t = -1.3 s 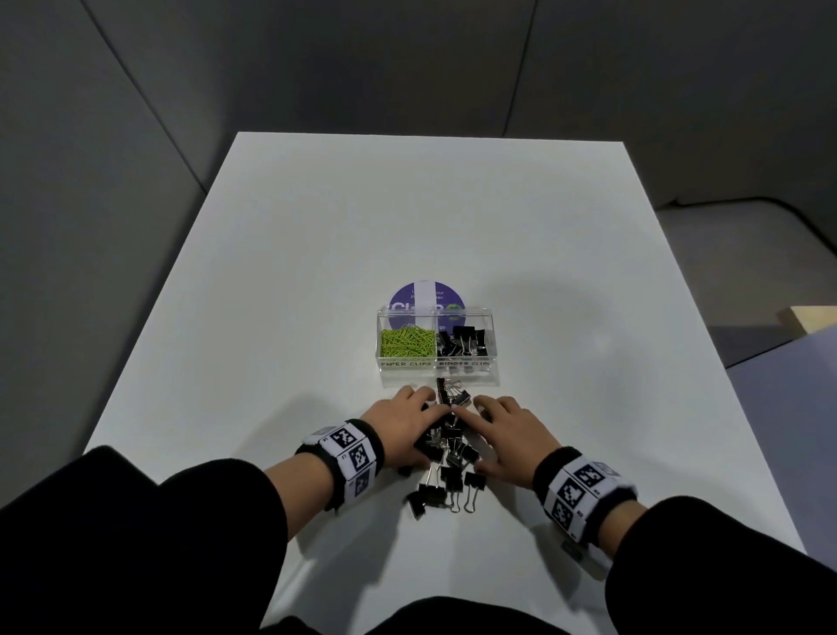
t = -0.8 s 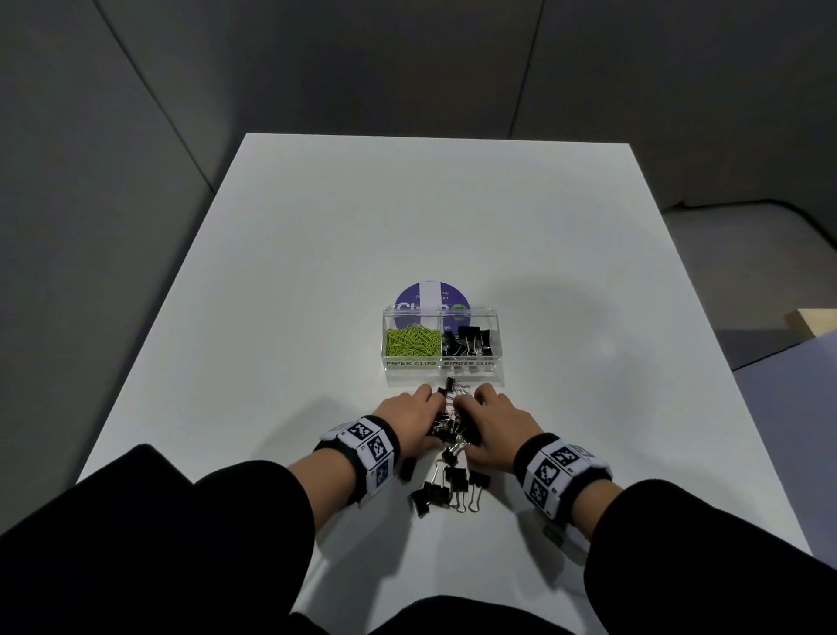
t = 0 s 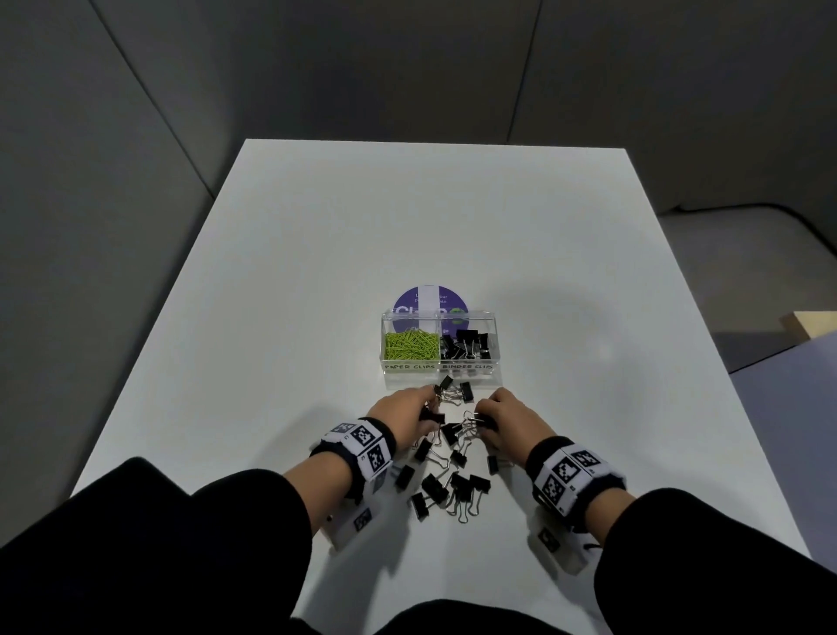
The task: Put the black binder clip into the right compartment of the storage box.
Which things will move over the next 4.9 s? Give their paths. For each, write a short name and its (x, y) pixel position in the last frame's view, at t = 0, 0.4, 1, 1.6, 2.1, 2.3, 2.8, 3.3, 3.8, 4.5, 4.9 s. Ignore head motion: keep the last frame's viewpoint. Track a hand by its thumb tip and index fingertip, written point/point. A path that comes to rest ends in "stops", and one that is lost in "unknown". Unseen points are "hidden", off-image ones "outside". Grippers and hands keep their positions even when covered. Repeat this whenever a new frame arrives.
bunch of black binder clips: (432, 416) (426, 392) (477, 312) hidden hidden hidden hidden hidden hidden hidden hidden
bunch of black binder clips: (484, 422) (499, 363) hidden hidden hidden hidden hidden hidden hidden hidden hidden
bunch of black binder clips: hidden hidden hidden hidden hidden hidden (433, 447) (433, 436) (435, 429) (439, 420) (436, 348)
bunch of black binder clips: hidden hidden hidden hidden hidden hidden (457, 444) (471, 430) (494, 428) (496, 417) (478, 327)
black binder clip: hidden hidden hidden hidden hidden hidden hidden (460, 451) (458, 470) stops
left hand: (437, 421)/(434, 405) (436, 400)/(433, 386) (479, 315)/(479, 300) (434, 405)/(461, 377) (435, 471)/(436, 410) (426, 517)/(436, 424) (438, 472)/(430, 427) (428, 439)/(425, 414) (408, 419)/(419, 409) (439, 428)/(437, 412) (439, 354)/(447, 331)
right hand: (478, 424)/(476, 413) (486, 364)/(483, 359) (500, 357)/(495, 356) (480, 422)/(462, 389) (466, 507)/(472, 415) (459, 519)/(460, 418) (442, 477)/(450, 424) (469, 431)/(468, 424) (491, 432)/(493, 428) (493, 418)/(489, 416) (475, 325)/(469, 317)

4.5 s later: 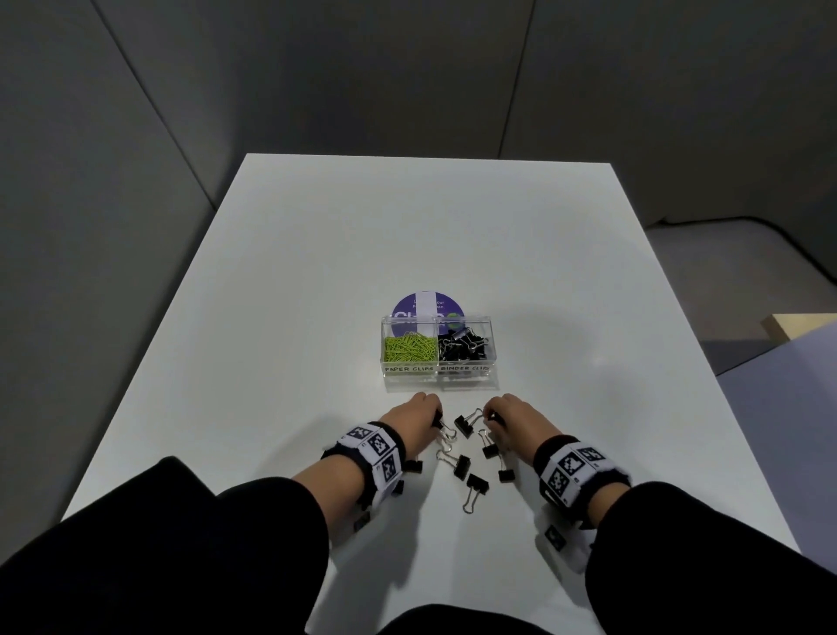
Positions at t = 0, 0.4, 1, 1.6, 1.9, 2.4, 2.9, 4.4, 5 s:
bunch of black binder clips: (438, 420) (435, 349) (475, 338) hidden hidden hidden hidden hidden hidden
bunch of black binder clips: (493, 416) (475, 329) hidden hidden hidden hidden hidden hidden hidden
black binder clip: (460, 466) (460, 466) (460, 466) (460, 466) (460, 466) (460, 466) (460, 466) (431, 466) hidden
left hand: (438, 427)/(436, 413) (438, 354)/(445, 332) (476, 336)/(486, 310) (407, 472)/(390, 449) (398, 475)/(389, 480) (381, 444)/(393, 427) (387, 454)/(382, 448) (424, 459)/(414, 458) (441, 428)/(451, 414)
right hand: (490, 417)/(487, 416) (471, 326)/(466, 320) (495, 430)/(496, 404) (508, 460)/(512, 448) (516, 470)/(513, 473) (472, 476)/(463, 467) (482, 485)/(482, 475) (515, 425)/(502, 414) (494, 447)/(500, 440)

